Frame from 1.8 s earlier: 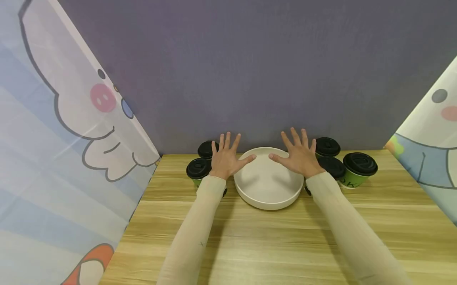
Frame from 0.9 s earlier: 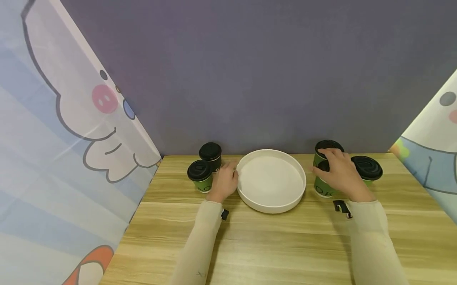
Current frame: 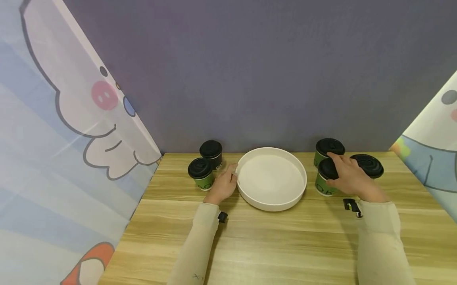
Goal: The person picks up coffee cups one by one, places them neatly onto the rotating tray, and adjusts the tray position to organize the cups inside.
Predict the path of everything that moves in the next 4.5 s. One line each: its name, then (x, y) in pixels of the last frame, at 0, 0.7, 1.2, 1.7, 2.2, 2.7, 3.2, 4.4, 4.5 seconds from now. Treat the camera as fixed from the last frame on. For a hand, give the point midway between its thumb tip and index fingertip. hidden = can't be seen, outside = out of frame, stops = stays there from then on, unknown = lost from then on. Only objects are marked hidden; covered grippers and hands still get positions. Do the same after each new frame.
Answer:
green coffee cup with black lid: (328, 177) (325, 177) (324, 177) (325, 168) (322, 161) (304, 164) (289, 170) (271, 180) (270, 181)
right hand: (331, 168) (327, 167) (325, 165) (330, 156) (328, 150) (307, 155) (290, 162) (267, 175) (267, 176)

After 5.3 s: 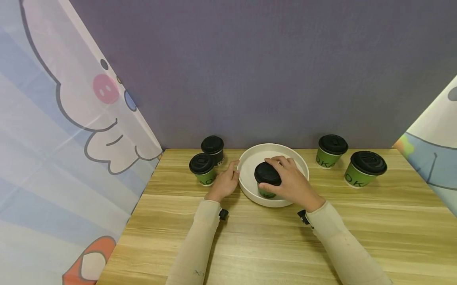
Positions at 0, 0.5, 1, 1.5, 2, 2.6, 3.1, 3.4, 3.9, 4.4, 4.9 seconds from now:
green coffee cup with black lid: (365, 169) (365, 169) (365, 169) (365, 169) (365, 169) (359, 171) (359, 171) (360, 172) (360, 171) (360, 166) (355, 164)
left hand: (239, 166) (239, 167) (240, 167) (246, 175) (246, 177) (245, 176) (244, 176) (243, 176) (242, 175) stops
right hand: (263, 175) (265, 173) (287, 159) (325, 148) (359, 145) (368, 152) (369, 153) (371, 155) (373, 154) (368, 150) (358, 146)

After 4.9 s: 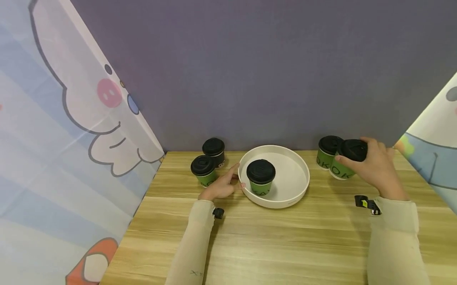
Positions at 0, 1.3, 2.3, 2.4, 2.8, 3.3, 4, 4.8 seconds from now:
green coffee cup with black lid: (348, 159) (312, 157) (289, 167) (288, 168) (281, 172) (278, 178) (276, 181) (268, 182)
right hand: (357, 146) (318, 151) (292, 163) (291, 164) (284, 170) (280, 176) (277, 181) (280, 170)

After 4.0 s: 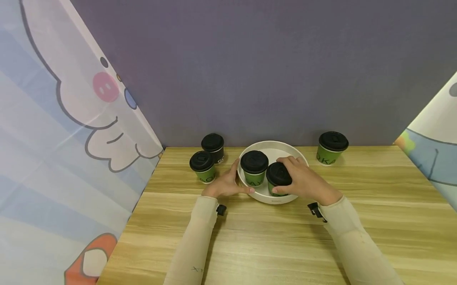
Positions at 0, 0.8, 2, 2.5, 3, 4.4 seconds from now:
right hand: (277, 177) (281, 166) (324, 147) (330, 148) (333, 149) (333, 154)

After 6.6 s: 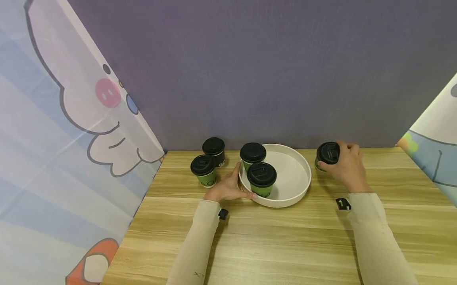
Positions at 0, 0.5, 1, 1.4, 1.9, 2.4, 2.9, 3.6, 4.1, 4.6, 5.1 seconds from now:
green coffee cup with black lid: (328, 156) (330, 155) (330, 151) (327, 149) (318, 151) (308, 155) (299, 161) (288, 171) (281, 177) (276, 180) (273, 180)
left hand: (248, 179) (248, 178) (247, 178) (245, 177) (244, 177) (244, 176) (243, 175) (241, 173) (240, 173) stops
right hand: (334, 151) (337, 149) (337, 144) (335, 142) (325, 144) (313, 149) (302, 155) (290, 165) (281, 173) (276, 176) (273, 178)

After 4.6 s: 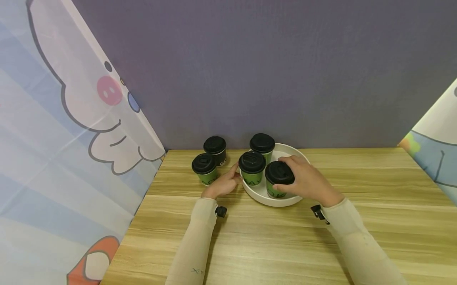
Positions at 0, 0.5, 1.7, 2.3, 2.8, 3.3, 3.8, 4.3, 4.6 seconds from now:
green coffee cup with black lid: (279, 179) (276, 180) (273, 180) (272, 179) (262, 176) stops
right hand: (278, 175) (275, 177) (272, 177) (270, 175) (286, 162) (297, 161) (309, 160) stops

